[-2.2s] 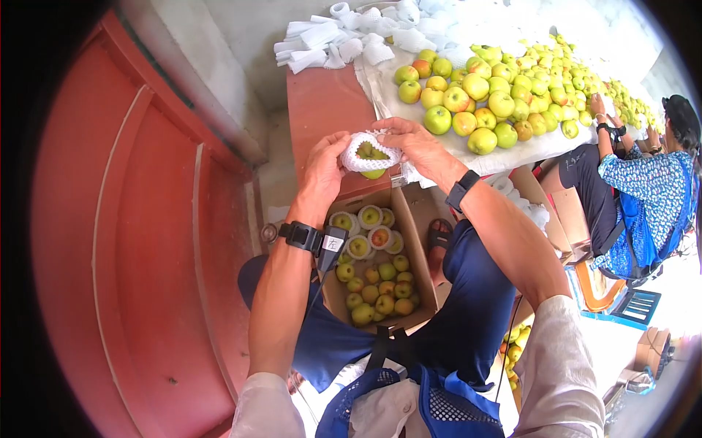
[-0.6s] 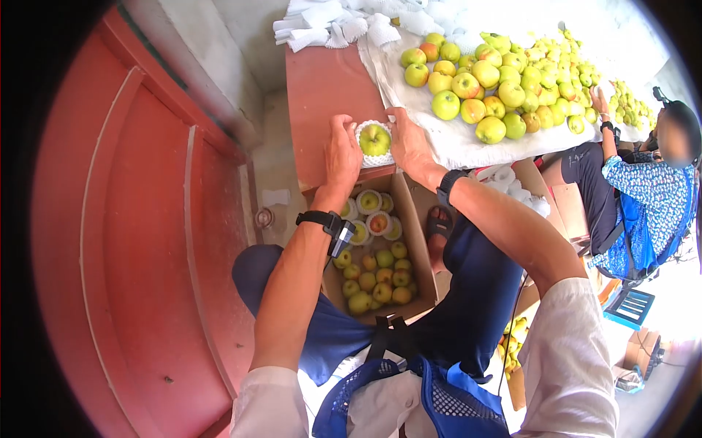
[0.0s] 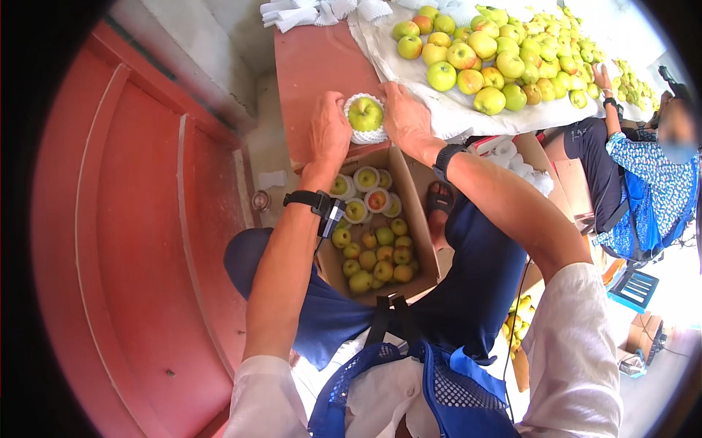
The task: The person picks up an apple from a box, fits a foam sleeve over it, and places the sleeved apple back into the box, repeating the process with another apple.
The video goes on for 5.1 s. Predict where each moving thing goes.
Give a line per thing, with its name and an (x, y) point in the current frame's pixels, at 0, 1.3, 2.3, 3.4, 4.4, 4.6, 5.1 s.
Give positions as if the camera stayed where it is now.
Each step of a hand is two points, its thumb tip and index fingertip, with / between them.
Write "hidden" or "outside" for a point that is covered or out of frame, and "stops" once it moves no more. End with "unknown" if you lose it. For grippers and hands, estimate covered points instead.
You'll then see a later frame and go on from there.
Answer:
green apple: (365, 115) (360, 115) (349, 76) (356, 82) (374, 72) (376, 73) (363, 105)
white foam net sleeve: (365, 122) (355, 123) (349, 81) (352, 85) (365, 73) (366, 75) (357, 112)
left hand: (340, 101)/(338, 97) (313, 93)/(315, 90) (331, 80)/(335, 78) (343, 85)/(334, 82) (367, 88)/(349, 66) (369, 87)/(350, 67) (323, 87)/(311, 76)
right hand: (391, 104)/(385, 88) (359, 129)/(355, 96) (359, 78)/(362, 56) (358, 83)/(362, 62) (373, 73)/(374, 53) (377, 72)/(376, 52) (358, 121)/(359, 85)

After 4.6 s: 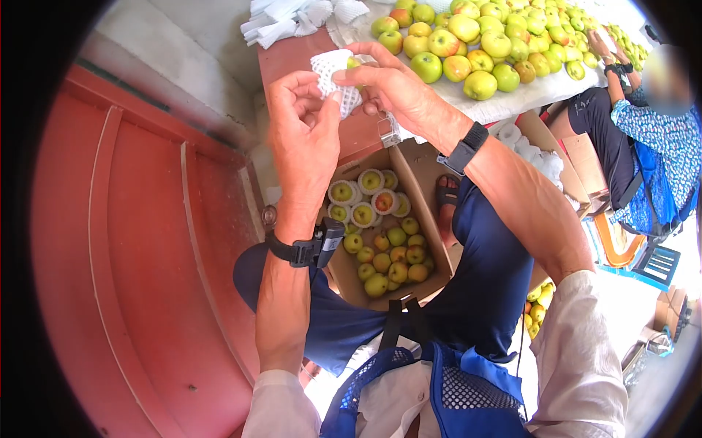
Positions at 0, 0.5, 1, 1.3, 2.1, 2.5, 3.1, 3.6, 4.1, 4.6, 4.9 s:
green apple: (341, 79) (345, 111) (345, 112) (341, 114) (342, 114) (345, 113) (344, 115) (358, 219) (383, 222) hidden hidden
white foam net sleeve: (335, 82) (342, 119) (342, 119) (338, 122) (341, 124) (342, 121) (342, 125) (357, 228) (380, 229) (379, 185) (381, 179)
left hand: (338, 94)/(314, 78) (296, 102)/(284, 93) (281, 105)/(270, 96) (296, 116)/(294, 107) (324, 126)/(319, 108) (305, 125)/(298, 110) (280, 128)/(273, 114) (262, 122)/(259, 114) (259, 116)/(260, 108) (239, 131)/(241, 121) (233, 135)/(235, 125)
right hand: (343, 78)/(345, 57) (343, 129)/(339, 92) (353, 139)/(339, 94) (349, 139)/(335, 96) (350, 145)/(340, 94) (349, 141)/(336, 92) (346, 137)/(332, 102) (364, 240)/(351, 207) (382, 236)/(382, 208) (379, 194)/(379, 172) (387, 182)/(382, 167)

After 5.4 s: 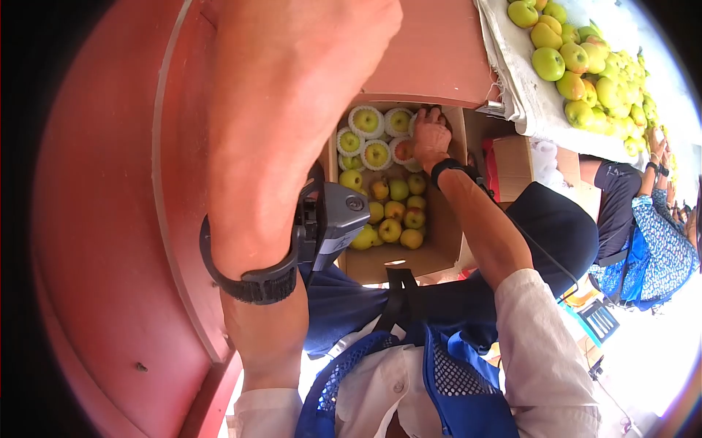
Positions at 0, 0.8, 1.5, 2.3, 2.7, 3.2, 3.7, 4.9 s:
right hand: (412, 135)/(423, 115) (405, 147)/(425, 118) (408, 149)/(425, 119) (429, 140)/(433, 125) (416, 191)/(417, 179) (528, 240)/(528, 222) (586, 255)/(587, 246) (584, 250)/(584, 241)

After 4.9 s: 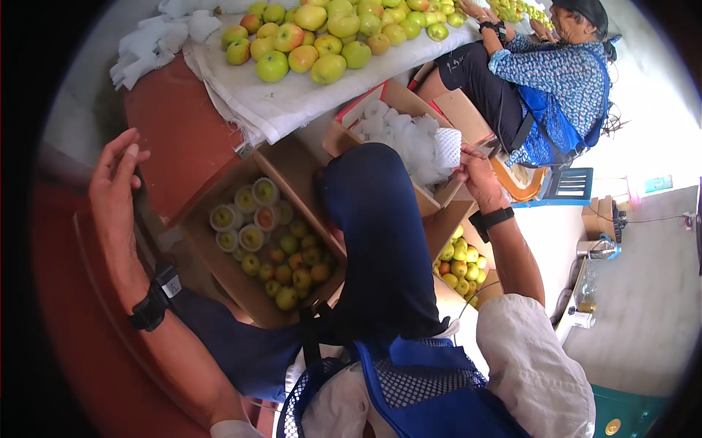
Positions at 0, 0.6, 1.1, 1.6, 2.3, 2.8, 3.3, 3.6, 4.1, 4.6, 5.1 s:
yellow apple: (286, 298) (286, 298) (286, 298) (286, 298) (286, 298) (286, 298) (286, 298) (286, 298) (269, 299) (184, 220) (181, 153)
white foam net sleeve: (446, 148) (288, 92) (223, 111) (211, 125) (196, 149) (113, 155) hidden hidden hidden (75, 207) (81, 192)
left hand: (130, 145)/(132, 133) (207, 138)/(233, 122) (188, 121)/(207, 121) (163, 122)/(186, 117) (175, 146)/(194, 128) (101, 167)/(113, 139) (74, 210)/(82, 186) (79, 219)/(87, 196) (73, 236)/(79, 212) (55, 220)/(62, 194) (61, 207)/(70, 179)
right hand: (458, 153)/(452, 146) (299, 93)/(276, 81) (242, 99)/(235, 101) (238, 121)/(243, 111) (222, 143)/(234, 144) (192, 163)/(200, 177) (268, 252)/(264, 248) (286, 292)/(275, 287) (276, 301)/(259, 293) (171, 227)/(176, 212) (174, 172)/(177, 138)

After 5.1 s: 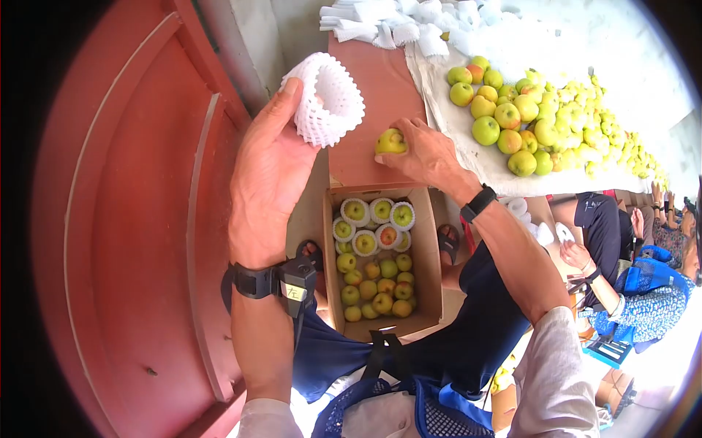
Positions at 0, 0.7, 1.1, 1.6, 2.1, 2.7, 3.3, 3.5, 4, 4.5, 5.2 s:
yellow apple: (392, 145) (395, 144) (395, 144) (395, 144) (395, 144) (395, 144) (392, 141) (391, 141) (397, 129) (403, 118) (423, 106)
white foam net sleeve: (324, 99) (338, 100) (401, 124) (418, 105) (413, 125) (398, 139) (390, 147) (389, 148) (397, 133) (403, 123) (421, 113)
left hand: (287, 85)/(311, 72) (303, 83)/(327, 74) (367, 104)/(391, 95) (389, 93)/(409, 89) (392, 110)/(400, 108) (378, 120)/(382, 124) (369, 128)/(373, 133) (366, 128)/(365, 133) (371, 117)/(376, 123) (373, 106)/(381, 105) (388, 97)/(398, 97)
right hand: (385, 158)/(398, 130) (407, 141)/(418, 113) (433, 84)/(399, 101) (448, 83)/(445, 88) (429, 108)/(424, 112) (415, 120)/(412, 125) (413, 127)/(411, 134) (414, 127)/(413, 133) (421, 112)/(416, 120) (432, 97)/(420, 106) (455, 89)/(429, 92)

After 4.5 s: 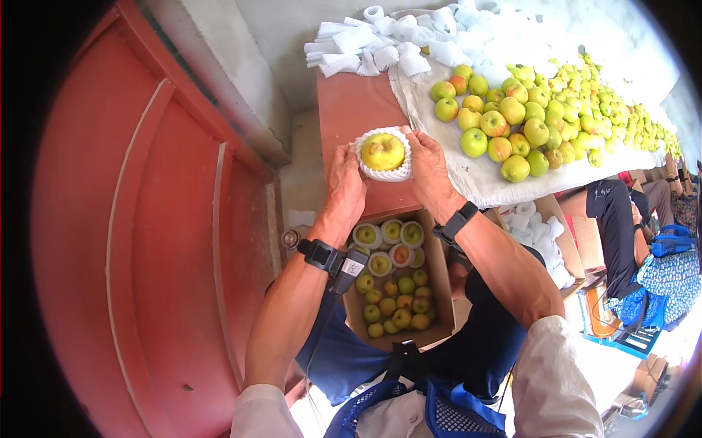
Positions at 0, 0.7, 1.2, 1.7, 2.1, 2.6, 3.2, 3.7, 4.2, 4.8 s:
yellow apple: (383, 152) (397, 138) (399, 143) (386, 137) (393, 152) (416, 147) (412, 137) (398, 205) (394, 272) hidden
white foam net sleeve: (384, 157) (397, 145) (399, 149) (388, 145) (392, 159) (403, 154) (420, 141) (406, 204) (387, 279) hidden
left hand: (354, 146)/(363, 143) (362, 138)/(373, 135) (375, 136)/(394, 133) (359, 126)/(379, 125) (370, 134)/(385, 136) (362, 131)/(381, 144) (373, 141)/(388, 142) (354, 145)/(359, 138) (355, 142)/(361, 138) (324, 147)/(331, 142)
right hand: (406, 127)/(397, 137) (427, 114)/(404, 121) (430, 113)/(406, 122) (427, 115)/(417, 121) (399, 184)/(396, 125) (411, 171)/(406, 133) (448, 127)/(415, 125) (426, 200)/(393, 177) (389, 282)/(387, 264) (389, 245)/(387, 221)

